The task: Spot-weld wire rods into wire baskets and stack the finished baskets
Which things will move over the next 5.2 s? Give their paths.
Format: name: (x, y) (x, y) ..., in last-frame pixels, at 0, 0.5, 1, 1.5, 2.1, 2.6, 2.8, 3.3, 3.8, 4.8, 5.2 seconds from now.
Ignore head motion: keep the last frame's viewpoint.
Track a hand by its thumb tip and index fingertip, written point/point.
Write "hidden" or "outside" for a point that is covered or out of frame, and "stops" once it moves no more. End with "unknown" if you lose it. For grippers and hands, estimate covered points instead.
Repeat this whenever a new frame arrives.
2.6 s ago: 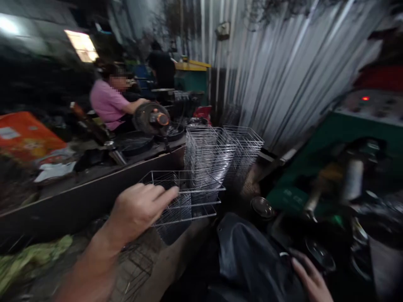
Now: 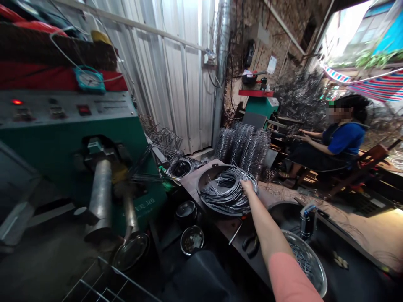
rectangular wire basket: hidden hidden outside outside outside outside outside outside outside (109, 273) (110, 272)
pair of curved wire rods: hidden hidden (226, 163) (141, 239) (140, 251) outside (129, 256) (154, 231) (147, 226) (153, 226) (152, 225)

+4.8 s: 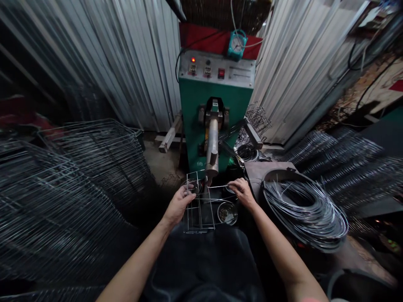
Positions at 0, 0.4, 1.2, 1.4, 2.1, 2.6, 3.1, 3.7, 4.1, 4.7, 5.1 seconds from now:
rectangular wire basket: (199, 203) (198, 202) (198, 203) (199, 203) (199, 201) (199, 200) (199, 197) (198, 196) (198, 196) (190, 222) (189, 280)
pair of curved wire rods: (225, 191) (225, 190) (224, 190) (225, 191) (223, 189) (222, 189) (222, 187) (221, 187) (221, 187) (218, 211) (232, 165)
left hand: (196, 194)/(193, 187) (195, 193)/(193, 186) (196, 192)/(194, 185) (197, 192)/(193, 185) (196, 192)/(192, 185) (197, 191)/(192, 185) (196, 188)/(191, 182) (196, 185)/(192, 179) (197, 185)/(192, 179) (183, 218)/(179, 207) (158, 236)/(160, 233)
right hand: (229, 185)/(227, 186) (228, 185)/(226, 186) (228, 184)/(226, 185) (227, 187)/(226, 183) (226, 191)/(225, 190) (224, 189)/(222, 190) (223, 187)/(222, 188) (222, 183)/(222, 185) (223, 183)/(222, 185) (223, 218)/(221, 215) (250, 279)/(243, 236)

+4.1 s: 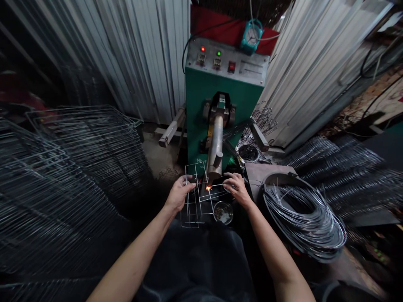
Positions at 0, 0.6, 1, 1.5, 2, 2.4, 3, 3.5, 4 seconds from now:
rectangular wire basket: (196, 196) (187, 224) (183, 289) (190, 265) (181, 259) (182, 262) (194, 239) (199, 208) (197, 202)
pair of curved wire rods: (222, 189) (218, 214) (237, 167) (234, 212) (224, 227) (220, 236) (227, 217) (225, 191) (223, 187)
left hand: (196, 185)/(192, 178) (180, 219)/(176, 207) (151, 238)/(154, 235) (162, 258)/(172, 265) (185, 269)/(177, 256) (183, 276)/(175, 258) (189, 231)/(182, 218) (199, 201)/(193, 191) (198, 197)/(192, 188)
right hand: (223, 184)/(223, 186) (223, 222)/(220, 219) (246, 291)/(242, 243) (235, 291)/(229, 291) (228, 236)/(224, 234) (224, 220)/(225, 222) (225, 207)/(227, 206) (224, 184)/(225, 184) (222, 179)/(224, 179)

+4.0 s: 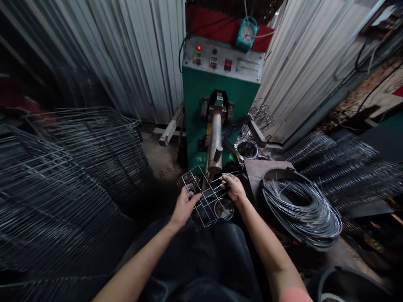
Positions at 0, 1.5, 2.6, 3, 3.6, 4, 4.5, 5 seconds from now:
rectangular wire basket: (199, 198) (197, 191) (198, 195) (194, 263) (181, 292) (192, 286) outside (194, 295)
pair of curved wire rods: (224, 182) (225, 173) (228, 175) (227, 188) (228, 211) (226, 236) (218, 177) (209, 192)
left hand: (200, 193)/(194, 184) (197, 187)/(191, 182) (196, 190)/(191, 183) (169, 230)/(174, 218) (150, 260)/(161, 235) (141, 245)/(137, 208) (194, 190)/(200, 179) (198, 199)/(202, 194)
right hand: (222, 175)/(224, 175) (219, 172)/(220, 172) (218, 174)/(219, 174) (257, 216)/(262, 200) (267, 229)/(260, 223) (242, 255)/(242, 244) (239, 193)/(234, 181) (221, 199)/(217, 191)

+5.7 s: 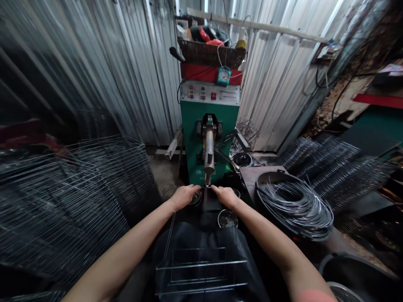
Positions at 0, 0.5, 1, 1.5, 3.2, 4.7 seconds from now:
rectangular wire basket: (201, 271) (206, 272) (207, 271) (207, 278) (210, 270) (209, 274)
pair of curved wire rods: (207, 186) (206, 186) (206, 185) (206, 188) (208, 185) (217, 196)
left hand: (194, 192)/(200, 190) (196, 189)/(200, 190) (199, 187)/(201, 189) (197, 190)/(199, 191) (198, 192)/(201, 192) (205, 214)/(203, 214)
right hand: (218, 193)/(211, 187) (215, 190)/(211, 186) (216, 189)/(212, 187) (215, 192)/(213, 188) (220, 191)/(215, 188) (229, 196)/(225, 195)

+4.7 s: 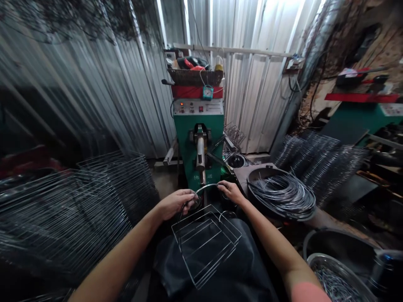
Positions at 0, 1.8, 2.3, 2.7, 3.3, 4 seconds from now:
rectangular wire basket: (205, 243) (199, 217) (195, 219) (196, 218) (195, 219) (191, 222)
pair of curved wire rods: (208, 185) (201, 194) (201, 199) (203, 201) (204, 206) (206, 209)
dark metal pliers: hidden (276, 241) (219, 226) (214, 217) (219, 217) (216, 221)
left hand: (198, 196)/(197, 199) (195, 206)/(194, 209) (196, 212)/(196, 216) (197, 214)/(197, 218) (201, 219)/(199, 226) (200, 222)/(200, 229)
right hand: (219, 186)/(216, 186) (276, 234)/(280, 238) (218, 235)/(215, 229) (213, 226)/(208, 219) (217, 225)/(221, 229) (214, 230)/(211, 229)

